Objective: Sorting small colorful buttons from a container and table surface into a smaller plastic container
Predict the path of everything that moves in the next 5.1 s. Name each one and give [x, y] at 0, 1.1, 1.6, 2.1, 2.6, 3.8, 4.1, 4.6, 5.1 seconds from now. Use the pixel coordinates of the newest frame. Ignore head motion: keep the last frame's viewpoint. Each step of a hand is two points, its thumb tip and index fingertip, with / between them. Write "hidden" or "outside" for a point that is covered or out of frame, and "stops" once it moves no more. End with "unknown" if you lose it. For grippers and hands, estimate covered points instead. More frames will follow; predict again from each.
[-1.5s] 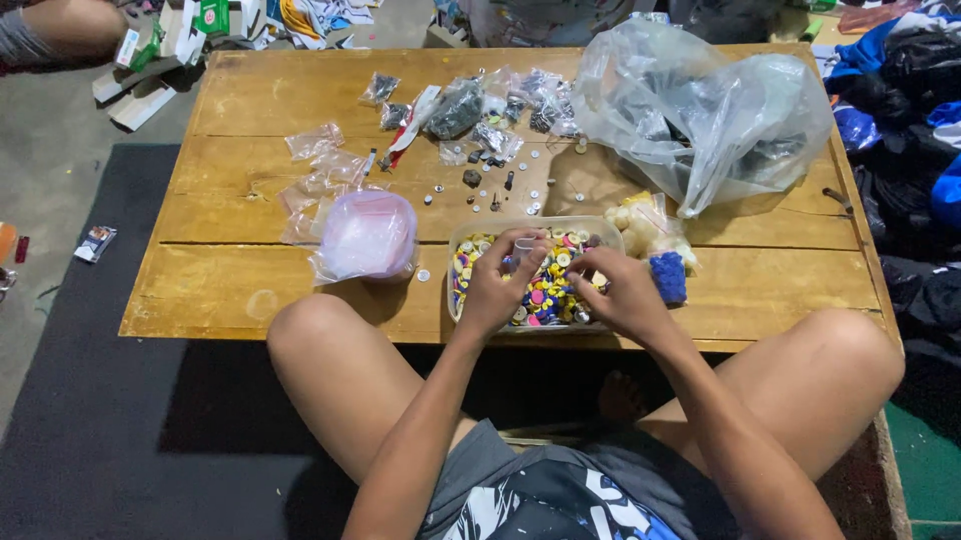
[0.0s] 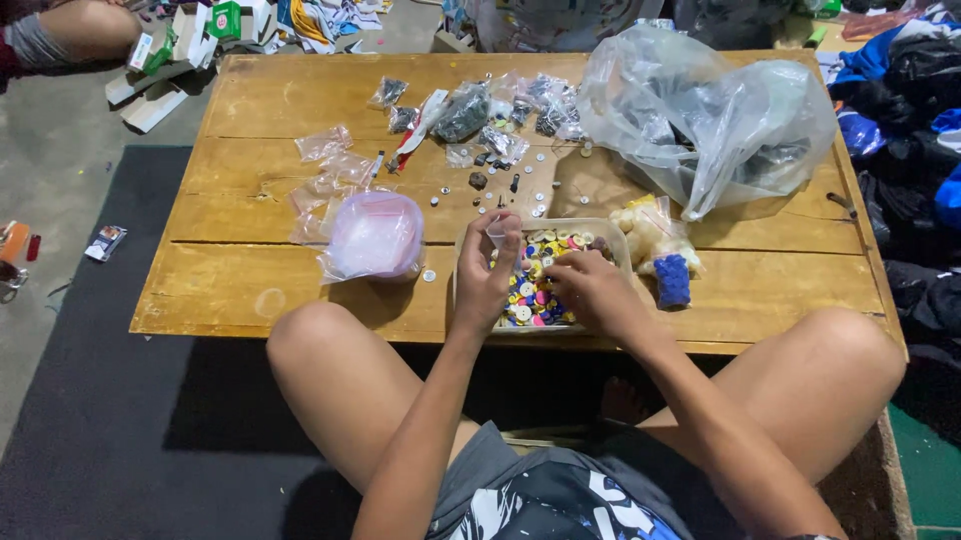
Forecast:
small clear zip bag: [497, 237] [505, 232] [509, 234] [512, 235] [514, 239] [526, 245] [533, 252] [549, 270] [531, 259]
left hand: [515, 233]/[507, 213] [521, 231]/[512, 212] [523, 233]/[513, 212] [527, 236]/[517, 216] [530, 238]/[517, 216] [546, 243]/[529, 219] [557, 256]/[538, 224] [563, 288]/[559, 245] [554, 261]/[543, 234]
right hand: [562, 287]/[550, 272] [570, 295]/[562, 279] [580, 290]/[580, 283] [562, 308]/[561, 293] [553, 305]/[548, 298] [575, 277]/[567, 266] [584, 267]/[573, 255] [575, 264]/[565, 253] [559, 298]/[552, 287]

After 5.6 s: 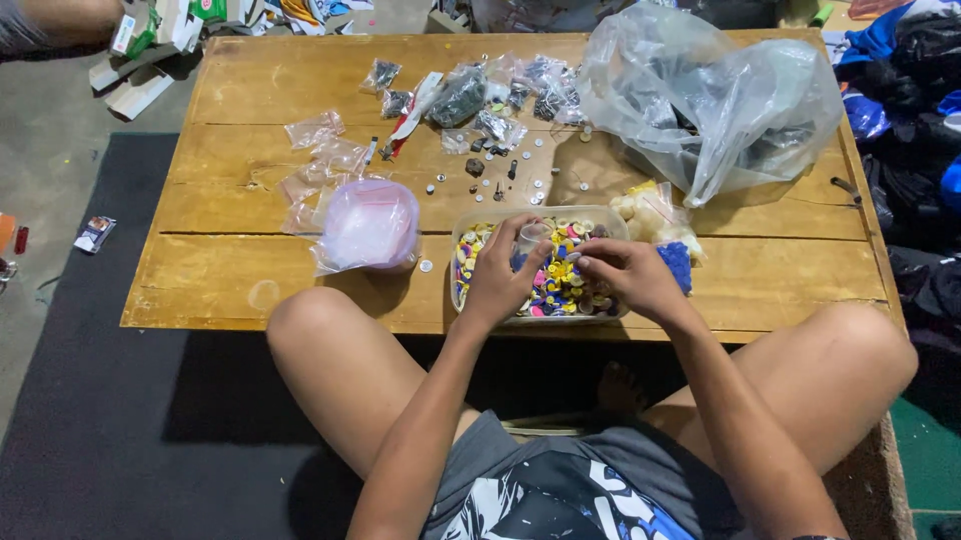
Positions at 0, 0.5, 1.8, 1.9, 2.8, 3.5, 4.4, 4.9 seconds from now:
small clear zip bag: [529, 245] [532, 243] [546, 251] [544, 250] [537, 249] [551, 257] [534, 245] [534, 249]
left hand: [552, 243]/[539, 217] [554, 241]/[540, 214] [556, 271]/[557, 227] [559, 263]/[556, 223] [554, 258]/[547, 230] [563, 269]/[560, 234] [559, 248]/[542, 223] [561, 253]/[542, 226]
right hand: [579, 267]/[571, 254] [582, 258]/[572, 246] [571, 251]/[564, 237] [575, 249]/[564, 235] [578, 250]/[574, 242] [580, 244]/[573, 238] [560, 293]/[557, 283] [574, 270]/[570, 255]

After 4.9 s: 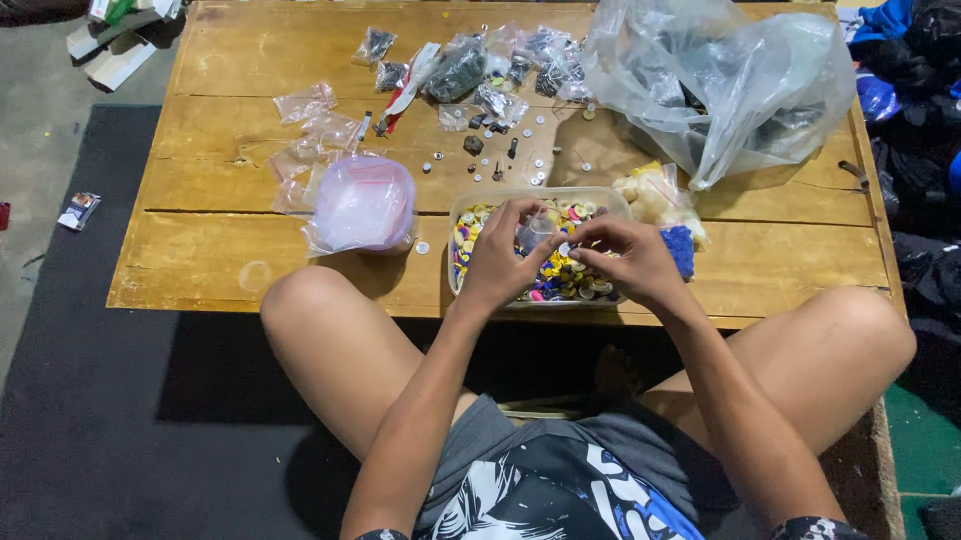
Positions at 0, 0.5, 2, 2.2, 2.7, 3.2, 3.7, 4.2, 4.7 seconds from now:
small clear zip bag: [535, 231] [552, 242] [528, 221] [530, 223] [552, 239] [521, 217] stops
small blue button: [565, 249] [572, 230] hidden hidden hidden hidden hidden hidden hidden
left hand: [563, 235]/[544, 206] [565, 258]/[560, 221] [558, 226]/[533, 196] [559, 229]/[534, 197] [561, 256]/[551, 216] [544, 214]/[523, 197] [546, 216]/[525, 197] stops
right hand: [576, 254]/[572, 238] [581, 236]/[577, 228] [563, 244]/[570, 238] [570, 238]/[571, 224] [578, 227]/[576, 215] [551, 246]/[539, 225] [564, 256]/[553, 239] [579, 236]/[565, 218] [568, 243]/[563, 223]

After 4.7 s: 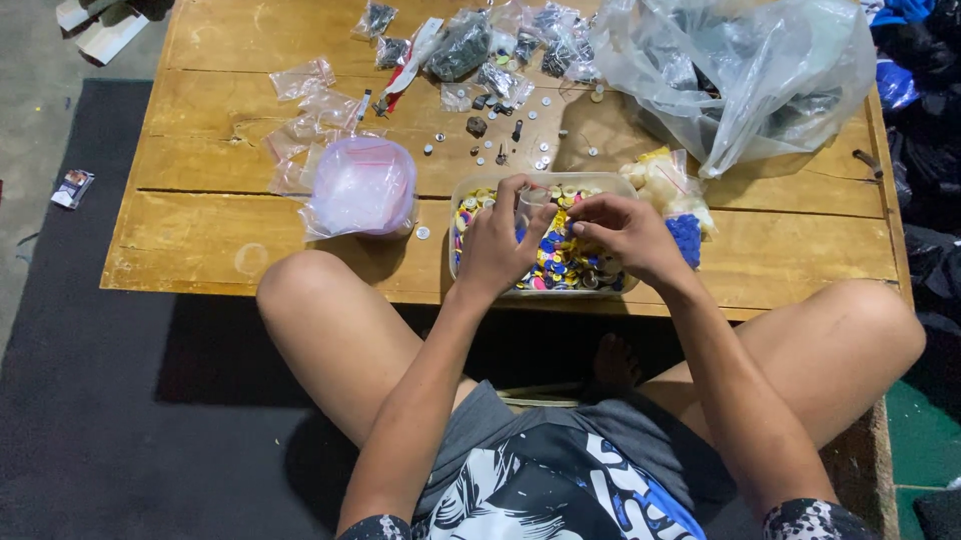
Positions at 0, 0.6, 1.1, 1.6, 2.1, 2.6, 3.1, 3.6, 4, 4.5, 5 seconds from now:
small clear zip bag: [532, 207] [558, 231] [558, 226] [551, 230] [562, 235] [559, 225] [526, 203] [528, 205] [546, 221] stops
small blue button: [571, 224] [577, 221] [594, 212] hidden hidden hidden hidden hidden hidden hidden hidden
left hand: [554, 210]/[532, 186] [564, 247]/[561, 210] [568, 240]/[563, 208] [570, 251]/[559, 199] [577, 267]/[577, 221] [563, 258]/[572, 204] [560, 216]/[535, 172] [565, 216]/[538, 174] [563, 243]/[551, 197] [574, 244]/[558, 195] [568, 232]/[555, 197]
right hand: [572, 233]/[567, 212] [575, 224]/[575, 210] [593, 213]/[591, 196] [569, 241]/[563, 228] [585, 225]/[580, 220] [577, 234]/[569, 223] [574, 225]/[564, 204] [563, 245]/[556, 236] [587, 215]/[582, 201] [585, 218]/[577, 209] [567, 255]/[567, 236]

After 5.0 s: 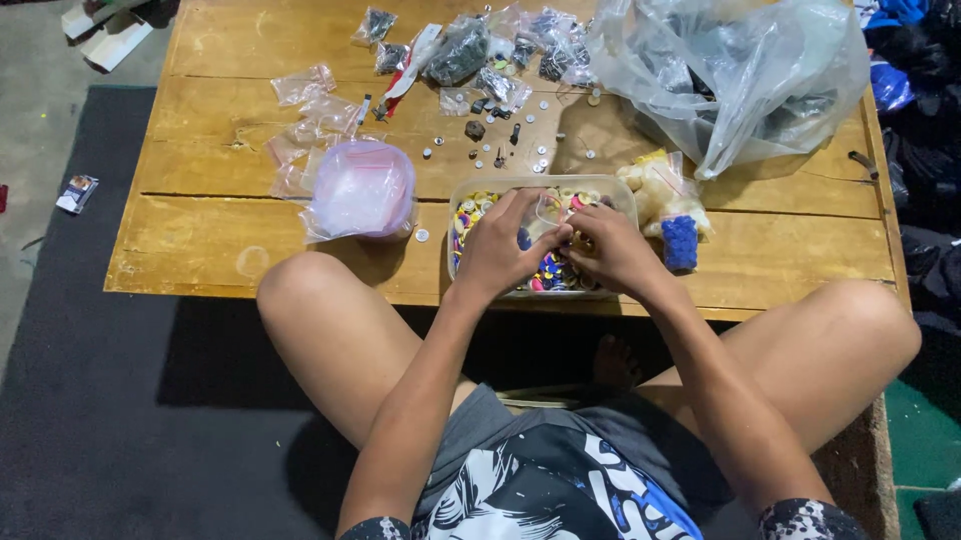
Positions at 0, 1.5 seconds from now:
right hand: [565, 256]/[565, 237] [587, 213]/[583, 213]

